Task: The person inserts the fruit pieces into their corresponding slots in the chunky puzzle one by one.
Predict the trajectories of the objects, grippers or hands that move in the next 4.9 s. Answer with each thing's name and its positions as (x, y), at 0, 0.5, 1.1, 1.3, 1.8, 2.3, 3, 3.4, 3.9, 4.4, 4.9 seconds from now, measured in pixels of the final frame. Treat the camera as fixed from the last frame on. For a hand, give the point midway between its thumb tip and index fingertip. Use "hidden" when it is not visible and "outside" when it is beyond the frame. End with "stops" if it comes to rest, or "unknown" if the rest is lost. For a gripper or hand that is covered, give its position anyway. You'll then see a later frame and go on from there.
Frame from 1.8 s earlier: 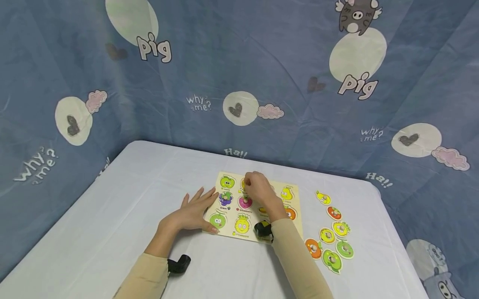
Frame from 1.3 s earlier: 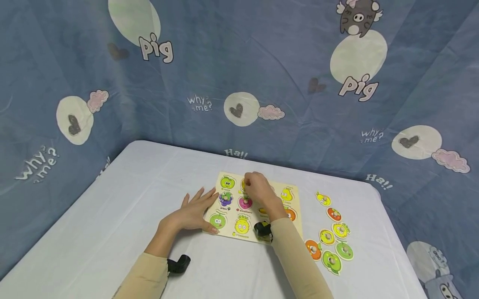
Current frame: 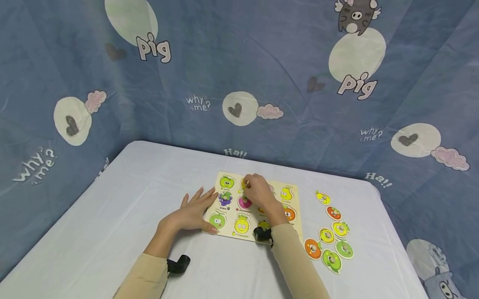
right hand: (237, 186) (238, 187) (244, 189) (246, 187) (254, 187) (258, 188) (266, 191) (271, 192) (280, 193) (290, 194) (303, 197)

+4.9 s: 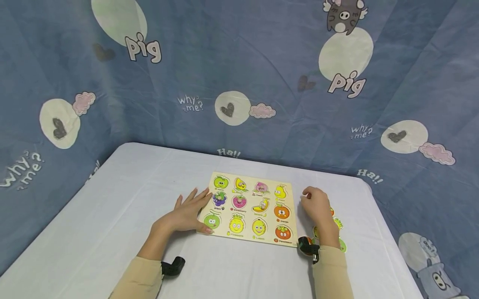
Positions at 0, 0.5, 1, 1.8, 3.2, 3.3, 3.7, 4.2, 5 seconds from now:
red persimmon puzzle piece: (332, 211) hidden hidden (324, 209) (312, 207) (311, 207) (304, 210) (299, 212) (294, 215)
right hand: (296, 195) (308, 197) (317, 200) (318, 209) (306, 207) (305, 207) (298, 209) (293, 211) (288, 214)

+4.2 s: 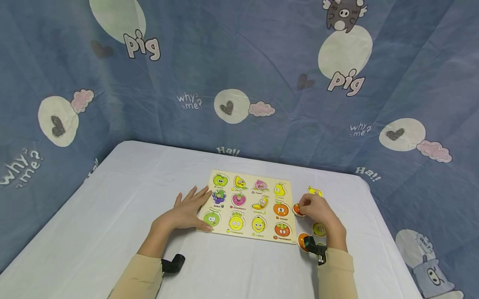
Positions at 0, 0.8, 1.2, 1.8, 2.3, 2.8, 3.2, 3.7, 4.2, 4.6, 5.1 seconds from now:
red persimmon puzzle piece: (299, 210) (293, 213) (290, 215) (286, 221) (284, 226) (283, 228) stops
right hand: (292, 209) (288, 211) (285, 214) (281, 219) (279, 225) (277, 228) (276, 228) (285, 228) (296, 238) stops

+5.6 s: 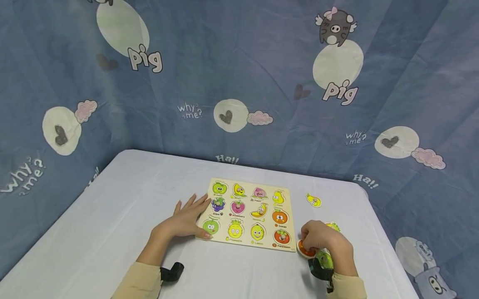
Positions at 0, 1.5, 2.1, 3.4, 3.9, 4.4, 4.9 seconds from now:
round orange fruit puzzle piece: (306, 248) (303, 234) (299, 228) (286, 219) (282, 217) stops
right hand: (297, 245) (294, 232) (290, 227) (281, 219) (277, 216) (272, 214) (271, 215)

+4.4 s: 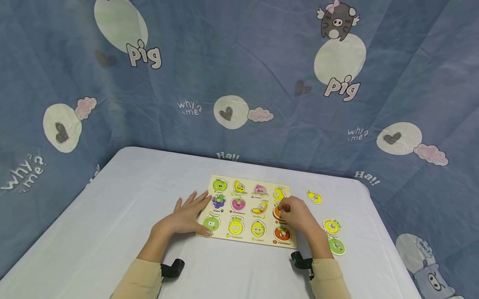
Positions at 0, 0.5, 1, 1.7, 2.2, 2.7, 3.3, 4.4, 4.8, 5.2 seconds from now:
right hand: (272, 211) (272, 212) (272, 212) (270, 212) (272, 207) (279, 202) (287, 199) (305, 193) (308, 195) (308, 195)

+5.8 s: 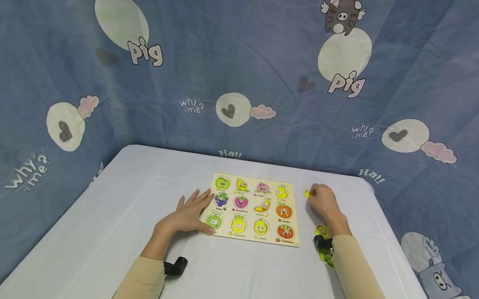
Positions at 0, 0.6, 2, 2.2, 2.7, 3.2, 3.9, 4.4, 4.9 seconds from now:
yellow pear puzzle piece: (309, 194) (302, 192) (281, 193) stops
right hand: (304, 196) (296, 194) (278, 194) (278, 194) (277, 192) (276, 192) (276, 194) (281, 195) (290, 199)

